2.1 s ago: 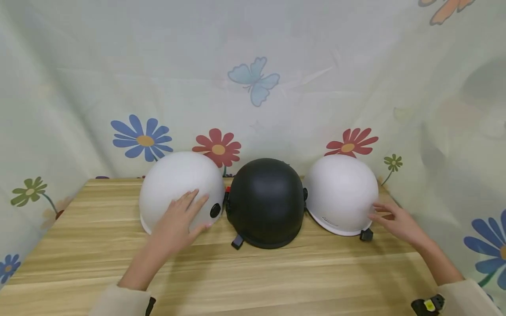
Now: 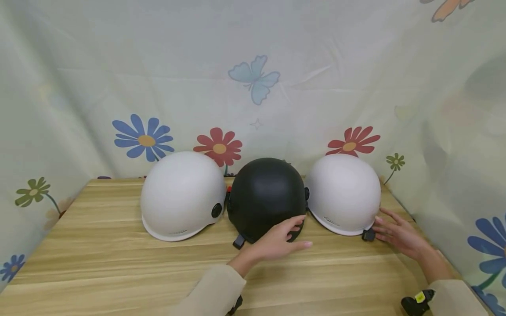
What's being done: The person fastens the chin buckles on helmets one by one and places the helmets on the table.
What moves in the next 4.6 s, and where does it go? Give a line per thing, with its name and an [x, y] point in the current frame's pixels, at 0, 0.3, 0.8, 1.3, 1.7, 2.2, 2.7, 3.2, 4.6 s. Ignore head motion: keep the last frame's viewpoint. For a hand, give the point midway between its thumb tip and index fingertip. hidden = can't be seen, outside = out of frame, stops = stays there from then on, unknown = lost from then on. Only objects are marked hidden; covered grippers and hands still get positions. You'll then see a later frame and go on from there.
white helmet with chin strap: [343, 194] [343, 194] [343, 194] [343, 194] [343, 194] [344, 194] [345, 195] [347, 192] [348, 185]
left hand: [302, 227] [312, 225] [318, 222] [320, 216] [322, 217] [324, 216] [327, 216] unknown
right hand: [370, 211] [370, 211] [370, 212] [370, 212] [370, 211] [370, 211] [370, 214] [375, 209] [374, 180]

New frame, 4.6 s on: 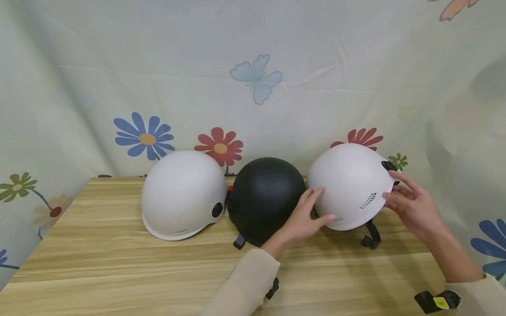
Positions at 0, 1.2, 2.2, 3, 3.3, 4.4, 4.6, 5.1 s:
white helmet with chin strap: [350, 186] [342, 204] [345, 202] [354, 201] [354, 201] [356, 204] stops
left hand: [322, 200] [322, 203] [315, 207] [315, 206] [314, 200] [314, 204] [313, 205] [312, 208]
right hand: [376, 182] [354, 192] [343, 206] [335, 218] [335, 221] [340, 224] stops

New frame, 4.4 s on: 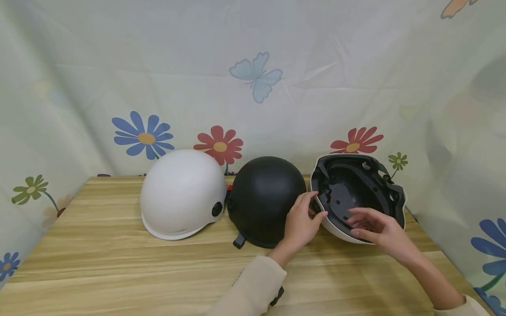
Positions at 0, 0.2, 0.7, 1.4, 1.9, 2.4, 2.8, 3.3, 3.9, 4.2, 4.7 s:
right hand: [343, 219] [342, 219] [344, 219] [383, 192] [394, 181] [387, 178] [386, 181] [389, 183] [390, 185] [393, 184] [399, 186]

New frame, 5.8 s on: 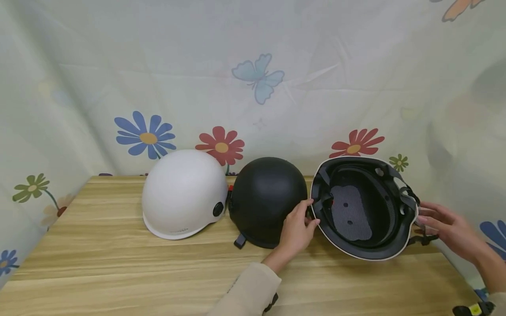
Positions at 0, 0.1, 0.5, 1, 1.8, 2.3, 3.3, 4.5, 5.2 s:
right hand: [409, 209] [409, 212] [411, 219] [421, 220] [394, 211] [370, 217] [355, 227] [362, 222] [363, 225]

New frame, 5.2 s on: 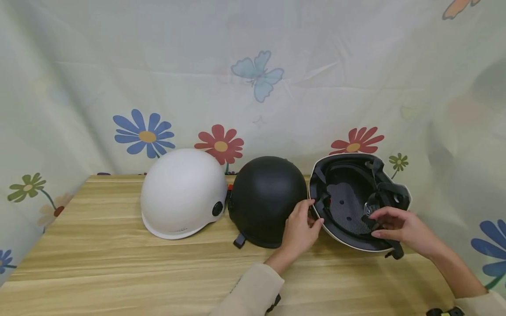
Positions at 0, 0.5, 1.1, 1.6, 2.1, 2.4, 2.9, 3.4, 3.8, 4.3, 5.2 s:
left hand: [313, 207] [313, 207] [315, 205] [321, 208] [319, 212] [320, 213] [320, 216] [321, 215] [324, 214] [321, 219] [315, 216]

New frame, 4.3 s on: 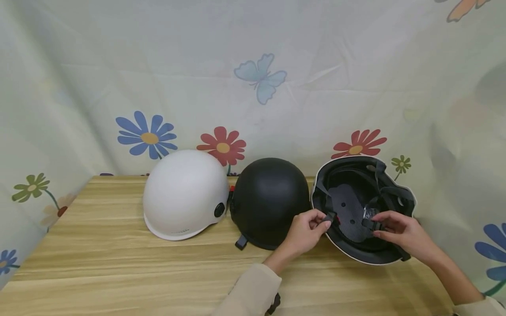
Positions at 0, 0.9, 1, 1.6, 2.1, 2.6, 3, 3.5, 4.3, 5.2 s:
white helmet with chin strap: [364, 210] [362, 206] [361, 206] [363, 207] [362, 205] [358, 203] stops
left hand: [322, 221] [317, 219] [316, 219] [317, 213] [315, 210] [312, 210] [315, 204] [321, 208] [319, 205] [322, 210]
right hand: [365, 225] [365, 223] [365, 223] [364, 220] [365, 221] [364, 219] [364, 219] [362, 218] [360, 218] [362, 214]

